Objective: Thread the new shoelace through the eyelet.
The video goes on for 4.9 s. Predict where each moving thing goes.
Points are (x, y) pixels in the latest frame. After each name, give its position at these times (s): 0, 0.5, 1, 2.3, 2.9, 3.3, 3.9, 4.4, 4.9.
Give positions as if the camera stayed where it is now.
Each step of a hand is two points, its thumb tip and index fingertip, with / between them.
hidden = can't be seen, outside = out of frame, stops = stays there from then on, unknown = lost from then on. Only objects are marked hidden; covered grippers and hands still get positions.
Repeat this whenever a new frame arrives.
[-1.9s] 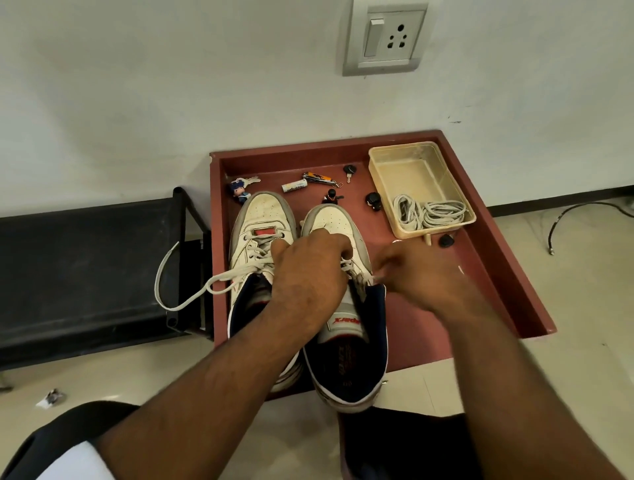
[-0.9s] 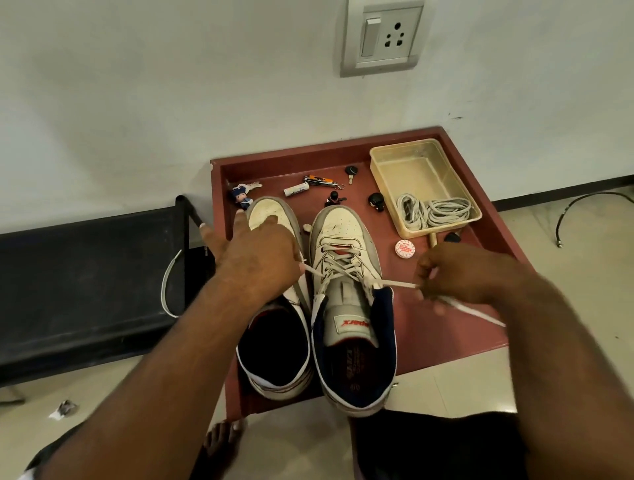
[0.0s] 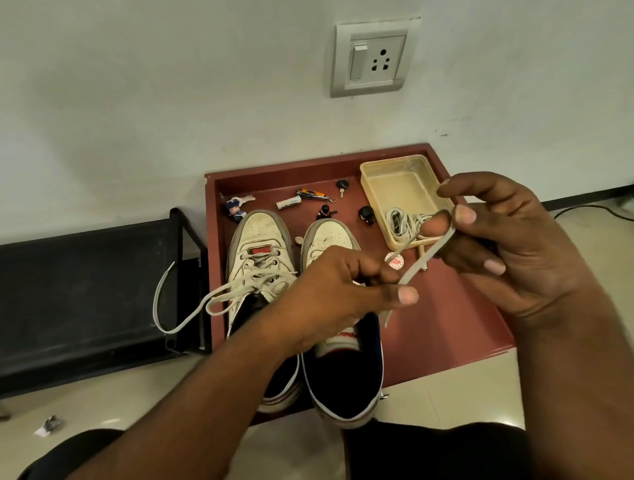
white shoelace: (421, 257) (345, 276) (345, 279) (344, 280) (337, 277) (331, 276) (315, 283) (308, 283) (284, 286)
left hand: (411, 295)/(407, 300) (346, 257)/(336, 270) (345, 266)/(336, 263) (332, 280)/(327, 278) (314, 263)/(313, 273) (317, 248)/(311, 265) (299, 293)/(301, 301) (297, 296)/(300, 298) (189, 246)/(193, 233)
right hand: (463, 211)/(448, 188) (352, 294)/(343, 274) (351, 273)/(348, 270) (346, 289)/(341, 289) (336, 273)/(331, 253) (329, 267)/(328, 267) (319, 293)/(315, 292) (303, 296)/(303, 299) (308, 299)/(305, 302)

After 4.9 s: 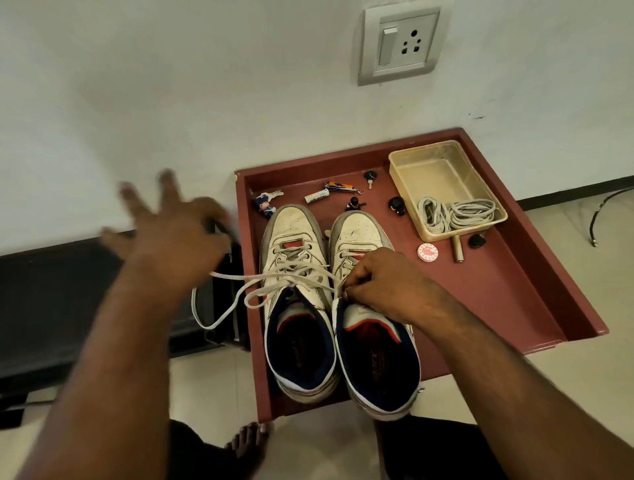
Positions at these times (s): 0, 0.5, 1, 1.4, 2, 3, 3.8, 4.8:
white shoelace: (317, 279) (342, 271) (329, 280) (343, 276) (303, 238) (353, 272) (359, 267) (363, 259)
left hand: (225, 242)/(228, 229) (337, 284)/(333, 287) (260, 255)/(272, 247) (320, 267)/(307, 274) (328, 182)/(345, 183) (356, 254)/(357, 259) (351, 265)/(354, 269) (375, 282)/(373, 273)
right hand: (341, 292)/(338, 295) (342, 291)/(339, 290) (370, 288)/(350, 278) (355, 258)/(355, 260) (301, 249)/(301, 230) (355, 254)/(361, 261) (364, 283)/(364, 278) (364, 270)/(365, 271)

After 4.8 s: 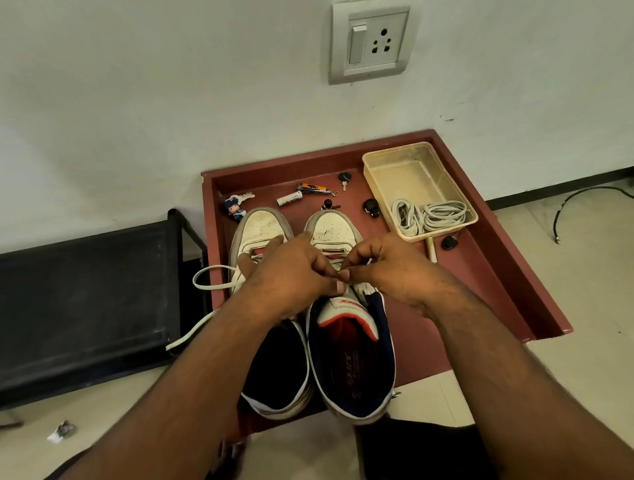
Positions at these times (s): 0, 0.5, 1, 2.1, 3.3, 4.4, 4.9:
white shoelace: (337, 265) (335, 266) (345, 266) (361, 272) (364, 280) (341, 279) (342, 279)
left hand: (348, 288)/(347, 279) (346, 284)/(345, 271) (348, 243)/(341, 249) (355, 274)/(357, 279) (357, 282)/(356, 276) (299, 275)/(299, 274) (303, 286)/(296, 282)
right hand: (338, 276)/(339, 278) (342, 283)/(341, 281) (350, 278)/(357, 262) (374, 289)/(377, 266) (380, 284)/(374, 287) (417, 293)/(412, 296) (389, 298)/(395, 304)

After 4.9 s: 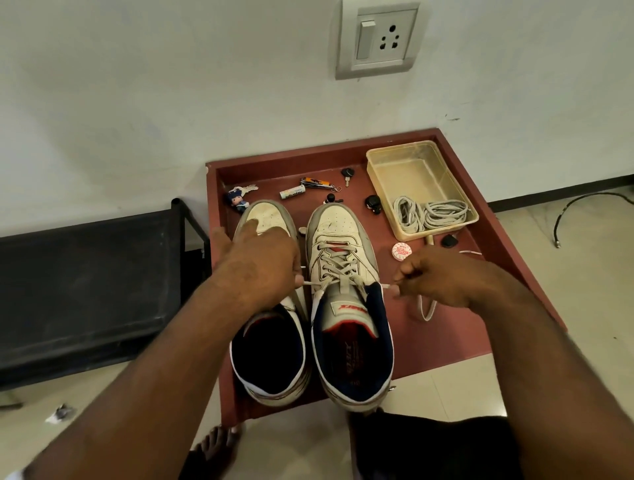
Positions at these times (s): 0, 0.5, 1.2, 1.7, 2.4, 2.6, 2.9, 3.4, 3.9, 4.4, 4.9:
white shoelace: (342, 272) (397, 261) (339, 257) (341, 262) (346, 264) (345, 266) (333, 265) (327, 270) (283, 278) (295, 278) (330, 274)
left hand: (304, 278)/(297, 274) (402, 315)/(407, 278) (301, 212)/(311, 193) (339, 242)/(331, 245) (342, 245)/(316, 263) (351, 280)/(321, 290) (320, 278)/(315, 288) (310, 277)/(320, 282) (164, 239)/(147, 236) (224, 262)/(217, 260) (305, 284)/(300, 276)
right hand: (387, 292)/(393, 298) (450, 242)/(391, 207) (354, 254)/(343, 259) (349, 272)/(342, 240) (359, 258)/(351, 248) (354, 261)/(352, 261) (331, 280)/(331, 276) (319, 283)/(318, 279) (320, 287)/(314, 283) (328, 291)/(323, 274) (356, 286)/(349, 263)

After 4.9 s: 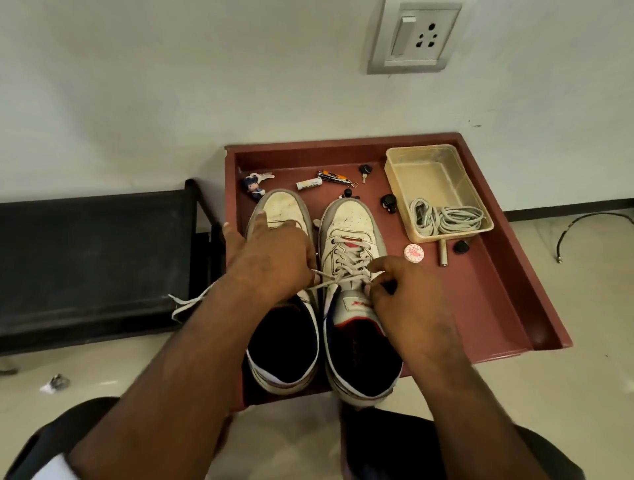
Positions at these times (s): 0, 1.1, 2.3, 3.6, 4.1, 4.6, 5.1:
white shoelace: (345, 269) (342, 242) (368, 262) (374, 270) (373, 268) (366, 270) (354, 264)
left hand: (319, 276)/(313, 268) (384, 225)/(383, 220) (366, 262)/(367, 261) (370, 281)/(374, 281) (378, 277)/(377, 278) (350, 274)/(367, 244) (317, 273)/(341, 250)
right hand: (370, 283)/(364, 260) (332, 253)/(331, 243) (359, 290)/(370, 264) (389, 283)/(382, 274) (388, 289)/(377, 285) (401, 289)/(393, 283) (389, 300)/(377, 294)

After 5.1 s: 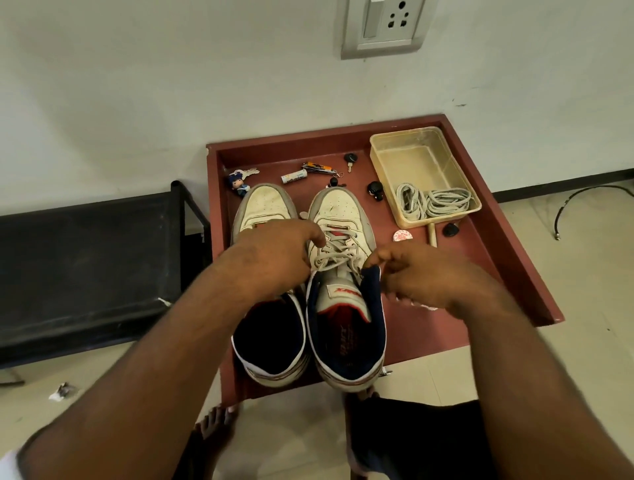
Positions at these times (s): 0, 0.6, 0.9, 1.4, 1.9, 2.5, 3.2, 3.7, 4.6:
white shoelace: (339, 253) (342, 251) (361, 245) (347, 250) (330, 259) (328, 263) (324, 268) (314, 264) (295, 271)
left hand: (302, 265)/(326, 240) (301, 234)/(310, 227) (368, 234)/(392, 164) (358, 216)/(353, 230) (335, 275)/(316, 281) (305, 274)/(305, 272) (301, 276)/(304, 279) (285, 255)/(286, 259) (217, 265)/(206, 279)
right hand: (376, 287)/(364, 281) (417, 216)/(415, 209) (410, 216)/(419, 253) (363, 223)/(371, 183) (346, 256)/(333, 255) (319, 272)/(319, 271) (315, 275)/(316, 276) (307, 274)/(307, 271) (339, 275)/(326, 253)

